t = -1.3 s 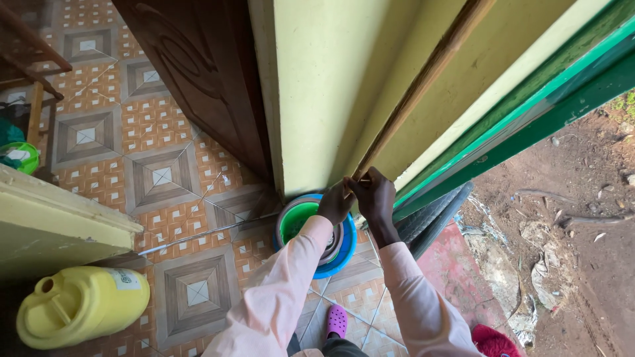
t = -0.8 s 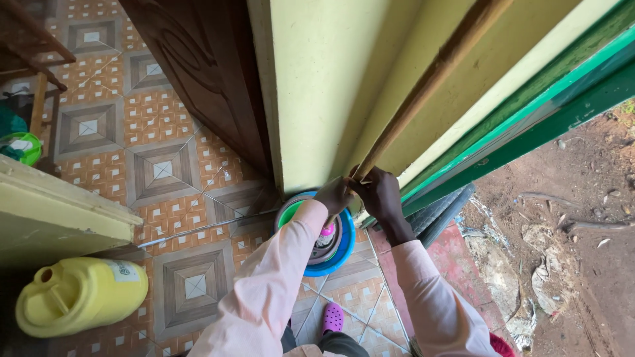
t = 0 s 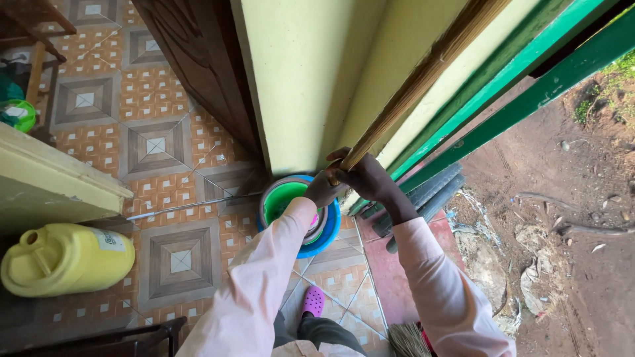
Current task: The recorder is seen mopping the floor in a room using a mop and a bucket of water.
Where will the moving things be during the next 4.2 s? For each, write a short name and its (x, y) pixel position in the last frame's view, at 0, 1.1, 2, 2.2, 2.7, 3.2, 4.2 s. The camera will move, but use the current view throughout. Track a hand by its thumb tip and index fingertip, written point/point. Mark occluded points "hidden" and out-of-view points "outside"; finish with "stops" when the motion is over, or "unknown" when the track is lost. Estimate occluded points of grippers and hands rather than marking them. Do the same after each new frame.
mop with wooden handle: (357, 154) (366, 189) (356, 196) (343, 189) (341, 178) (343, 139) (354, 155)
left hand: (353, 181)/(355, 171) (350, 208)/(349, 206) (340, 213)/(338, 216) (333, 210)/(332, 213) (329, 198)/(325, 199) (345, 176)/(345, 179) (340, 190)/(340, 177)
right hand: (336, 174)/(332, 168) (341, 193)/(340, 189) (335, 199)/(332, 199) (324, 195)/(323, 196) (319, 190)/(315, 183) (321, 136)/(313, 124) (329, 158)/(316, 148)

